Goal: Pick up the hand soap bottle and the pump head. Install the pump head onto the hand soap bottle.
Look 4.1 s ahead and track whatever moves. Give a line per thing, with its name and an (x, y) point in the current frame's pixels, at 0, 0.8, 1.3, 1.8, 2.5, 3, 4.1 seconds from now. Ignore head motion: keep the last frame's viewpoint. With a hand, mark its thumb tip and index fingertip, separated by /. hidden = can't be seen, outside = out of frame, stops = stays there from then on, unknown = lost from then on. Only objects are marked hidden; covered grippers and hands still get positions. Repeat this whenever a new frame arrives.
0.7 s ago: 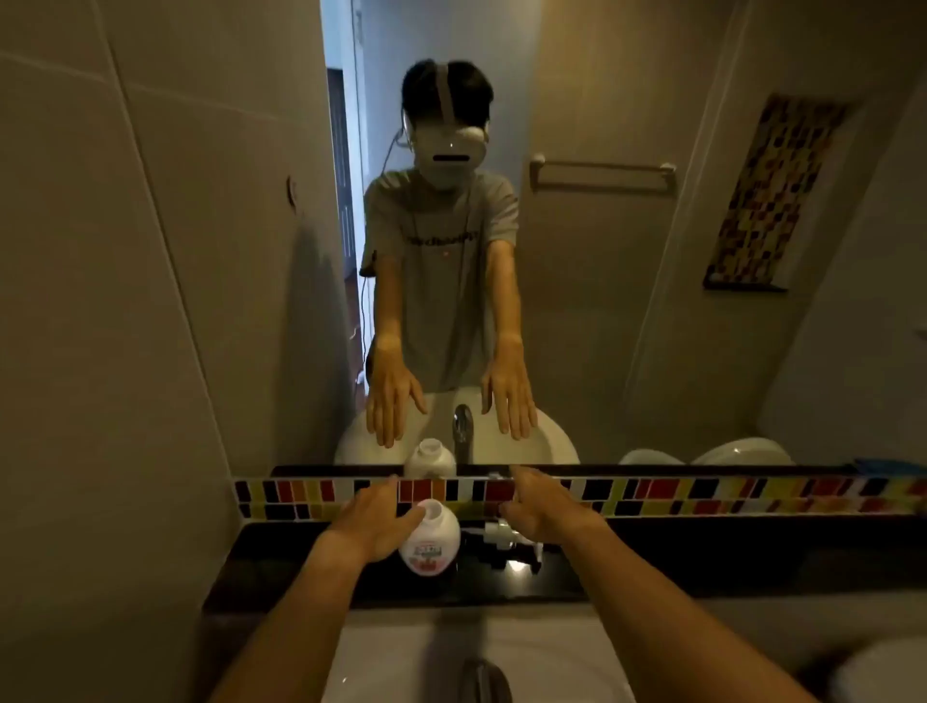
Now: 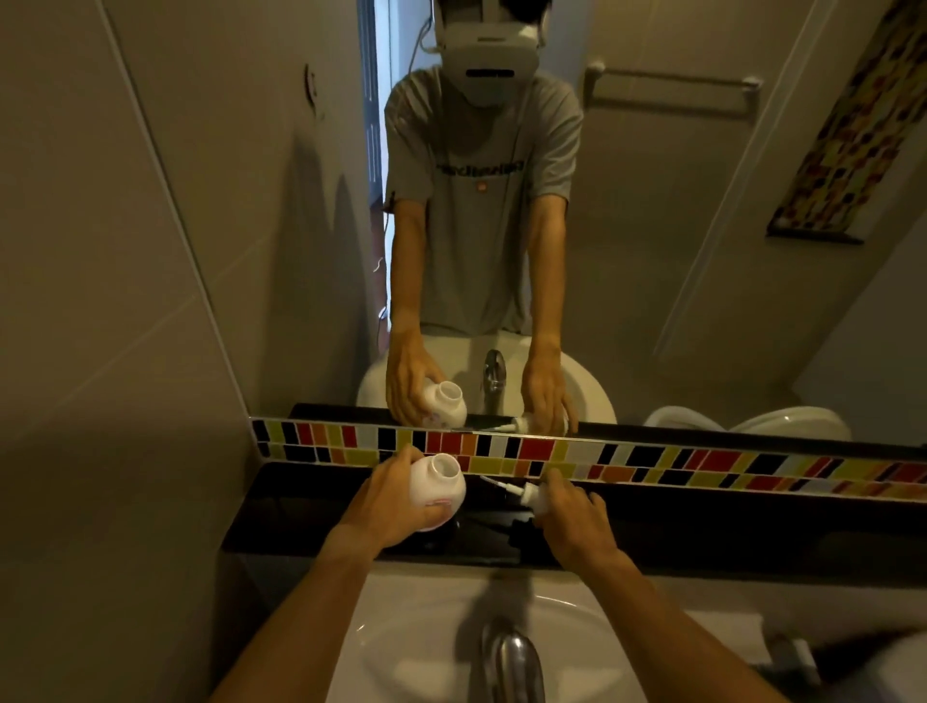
white hand soap bottle: (436, 491) (505, 505) (502, 524) (521, 514) (524, 528) (515, 524) (530, 532)
white pump head: (535, 497) (545, 498) (565, 460) (594, 449) (555, 437) (571, 454) (557, 418)
left hand: (452, 515)/(430, 465) (517, 536)/(510, 458) (541, 541)/(504, 468) (558, 551)/(523, 462) (553, 543)/(514, 479) (554, 550)/(512, 469) (562, 535)/(516, 471)
right hand: (536, 515)/(538, 478) (539, 518)/(528, 463) (542, 462)/(613, 394) (542, 447)/(545, 456) (562, 444)/(551, 453) (527, 463)/(536, 466) (545, 447)/(527, 441)

